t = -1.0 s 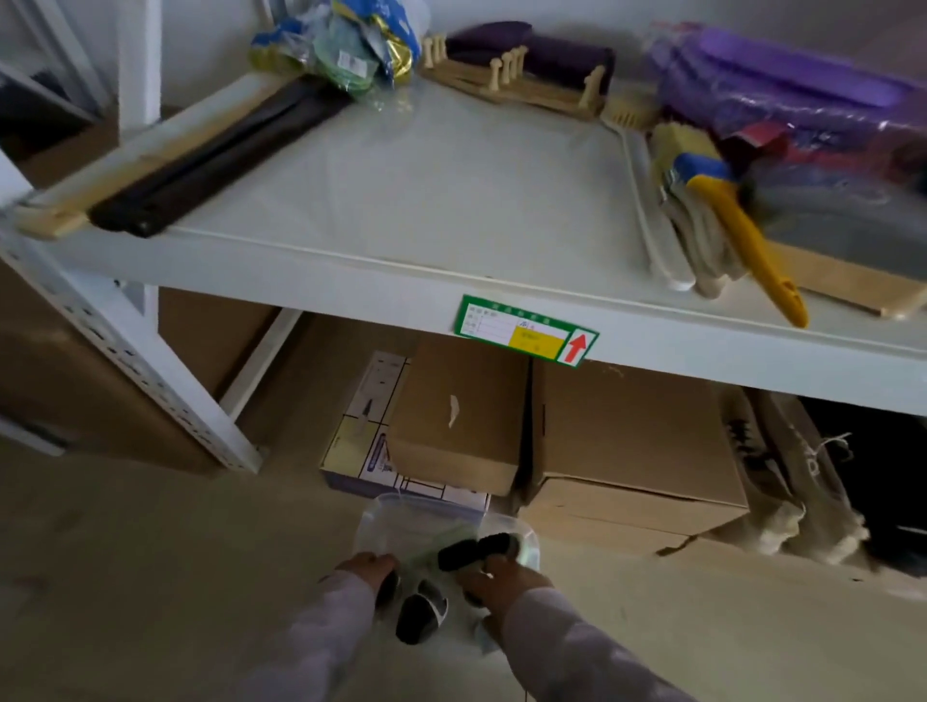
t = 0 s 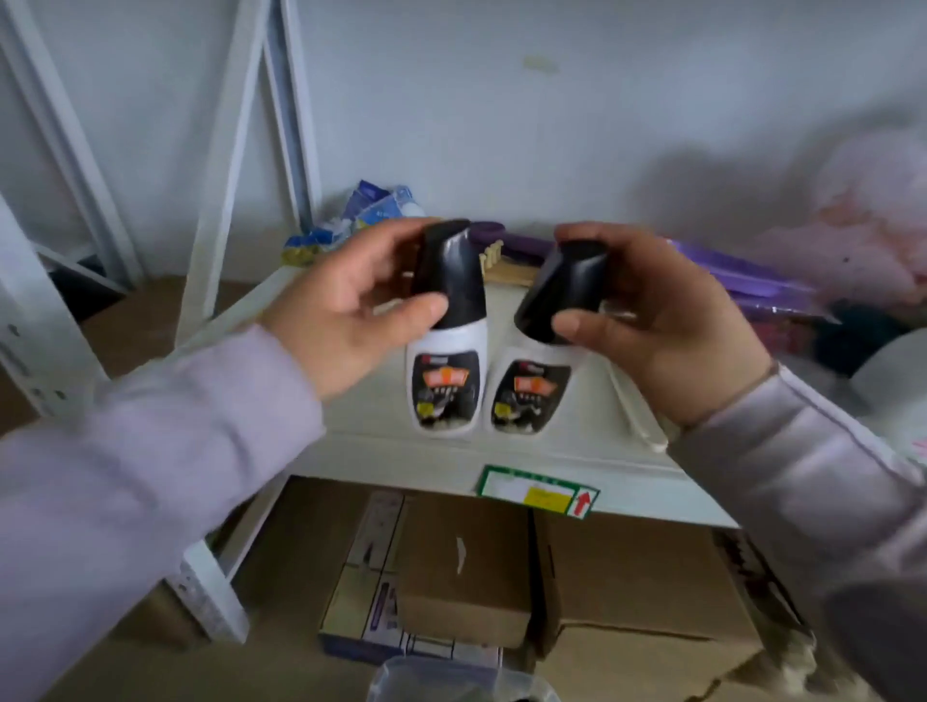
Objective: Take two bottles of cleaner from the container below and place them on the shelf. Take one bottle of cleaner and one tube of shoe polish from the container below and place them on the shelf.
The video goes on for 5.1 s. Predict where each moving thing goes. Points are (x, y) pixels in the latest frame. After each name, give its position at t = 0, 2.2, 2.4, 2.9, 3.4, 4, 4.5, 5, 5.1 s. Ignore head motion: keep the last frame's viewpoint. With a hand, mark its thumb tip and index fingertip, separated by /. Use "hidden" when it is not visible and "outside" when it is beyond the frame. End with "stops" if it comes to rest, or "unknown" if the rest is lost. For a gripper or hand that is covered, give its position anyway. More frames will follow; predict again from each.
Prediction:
white cleaner bottle with black cap: (446, 333) (413, 256) stops
white cleaner bottle with black cap: (543, 344) (473, 284) stops
white cleaner bottle with black cap: hidden outside outside (480, 535) (513, 283) (519, 280) stops
black and gold shoe polish tube: hidden outside outside (571, 551) (570, 300) stops
left hand: (449, 315)/(452, 232) outside outside (508, 586)/(530, 453) (532, 248)/(518, 205) (526, 233)/(529, 193) (502, 553)/(515, 546) outside outside
right hand: (542, 327)/(566, 230) outside outside (577, 540)/(564, 476) (579, 261)/(579, 234) (582, 267)/(589, 190) (523, 574)/(517, 581) outside outside

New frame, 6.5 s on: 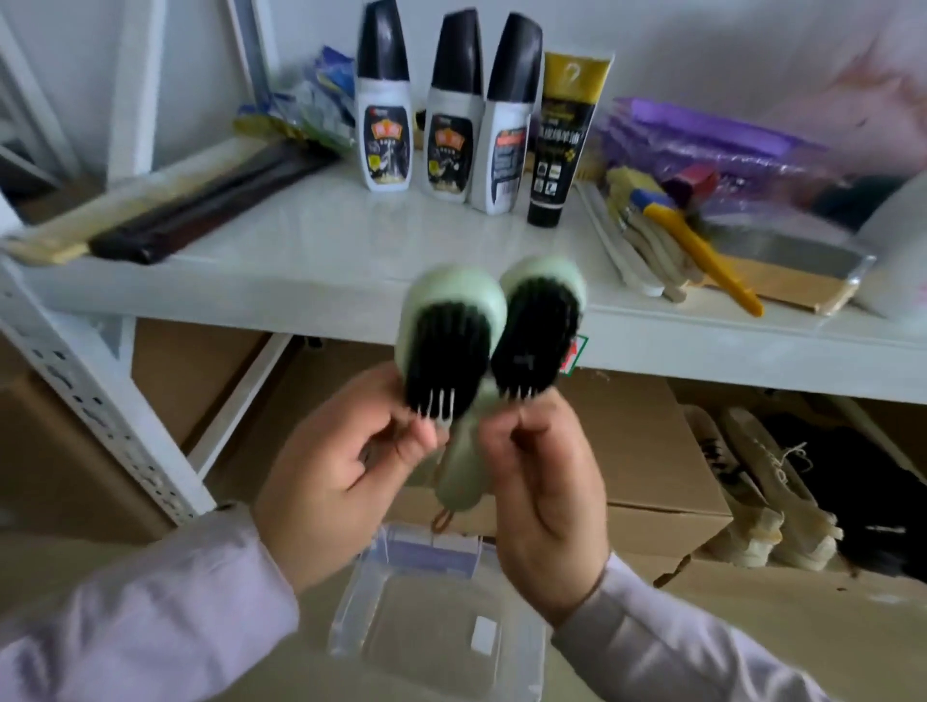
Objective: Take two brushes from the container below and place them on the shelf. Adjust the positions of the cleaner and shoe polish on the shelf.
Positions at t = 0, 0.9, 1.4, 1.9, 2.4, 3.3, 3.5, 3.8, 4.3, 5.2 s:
white cleaner bottle with black cap: (384, 104) (384, 104) (384, 104) (386, 98) (384, 109) (349, 71) (349, 5) stops
white cleaner bottle with black cap: (453, 110) (453, 110) (453, 110) (453, 110) outside outside stops
white cleaner bottle with black cap: (507, 116) (507, 116) (507, 116) (507, 116) (507, 116) (507, 116) (507, 116) (505, 114) (513, 110) (530, 113)
black and gold shoe polish tube: (562, 138) (562, 138) (562, 138) (562, 138) (562, 138) (562, 138) (562, 138) (561, 123) (573, 126) (592, 140)
pale green shoe brush: (449, 369) (429, 224) (414, 225) stops
pale green shoe brush with orange loop: (519, 362) (471, 225) (497, 229) stops
left hand: (442, 415)/(432, 418) (453, 222)/(427, 203) (444, 206)/(409, 198) (406, 30)/outside (404, 43)/(395, 19) (389, 14)/outside outside (484, 38)/(542, 42) (523, 45)/(537, 27) (561, 33)/(535, 32)
right hand: (495, 417)/(486, 440) (472, 214)/(475, 208) (502, 198)/(492, 190) outside (445, 40)/(433, 5) (458, 11)/outside (510, 13)/outside (561, 68)/(556, 61) (587, 80)/(583, 80) (603, 87)/(595, 83)

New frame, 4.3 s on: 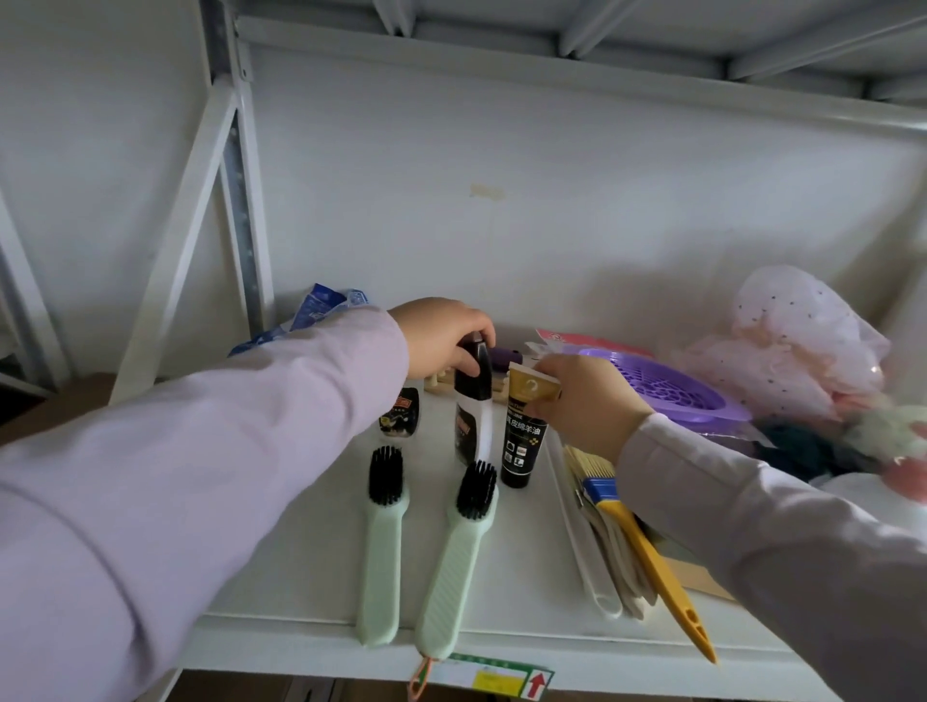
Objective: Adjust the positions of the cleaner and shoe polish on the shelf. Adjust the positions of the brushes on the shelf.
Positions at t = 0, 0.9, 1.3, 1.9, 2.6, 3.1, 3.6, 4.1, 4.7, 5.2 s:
white cleaner bottle with black cap: (474, 401) (489, 399) (496, 399) (490, 399) (487, 398) (487, 398) (487, 398) (487, 398) (483, 397) (479, 391)
black and gold shoe polish tube: (526, 426) (546, 423) (554, 434) (562, 448) (497, 477) stops
pale green shoe brush: (382, 547) (382, 547) (382, 547) (382, 547) (382, 547) (383, 543) (360, 528) (356, 529) (347, 535) (347, 535)
pale green shoe brush with orange loop: (458, 559) (458, 559) (458, 559) (458, 559) (458, 559) (455, 550) (458, 526) (458, 528) (460, 537) (460, 537)
left hand: (479, 365)/(491, 341) (510, 349)/(489, 335) (521, 359)/(500, 344) (516, 357)/(494, 329) (462, 377)/(460, 345) (427, 546)/(395, 506) (383, 537)/(373, 488) (378, 532)/(365, 482) (365, 506)/(349, 479) (387, 567)/(381, 516)
right hand: (533, 399)/(531, 389) (548, 391)/(542, 380) (557, 398)/(548, 392) (560, 420)/(547, 394) (504, 462)/(485, 446) (419, 539)/(467, 502) (435, 522)/(453, 494) (427, 529)/(451, 501) (472, 356)/(467, 326) (471, 349)/(473, 338)

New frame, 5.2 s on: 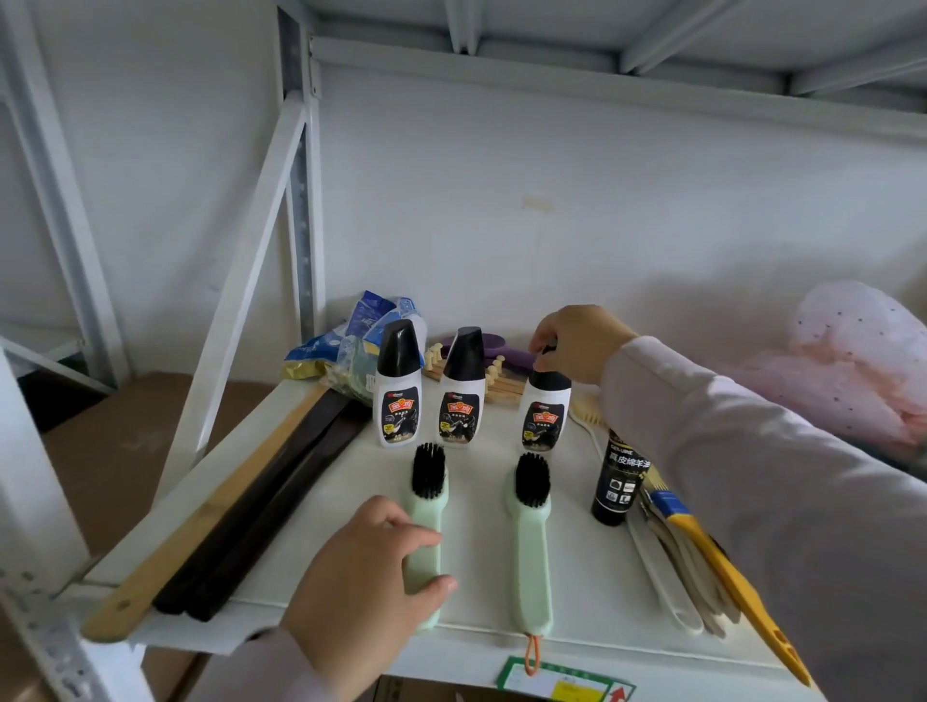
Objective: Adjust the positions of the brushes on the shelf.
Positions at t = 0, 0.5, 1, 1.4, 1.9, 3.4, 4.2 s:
white cleaner bottle with black cap: (462, 386) (466, 384) (484, 388) stops
left hand: (468, 571)/(455, 519) (433, 477)/(424, 438) (415, 378)/(394, 339) (415, 382)/(396, 341) (403, 393)/(394, 368) (428, 524)/(390, 433) (457, 545)/(450, 508)
right hand: (538, 357)/(536, 346) (471, 348)/(463, 335) (482, 359)/(473, 334) (498, 346)/(475, 307) (491, 351)/(470, 335) (624, 446)/(650, 392) (507, 552)/(515, 512)

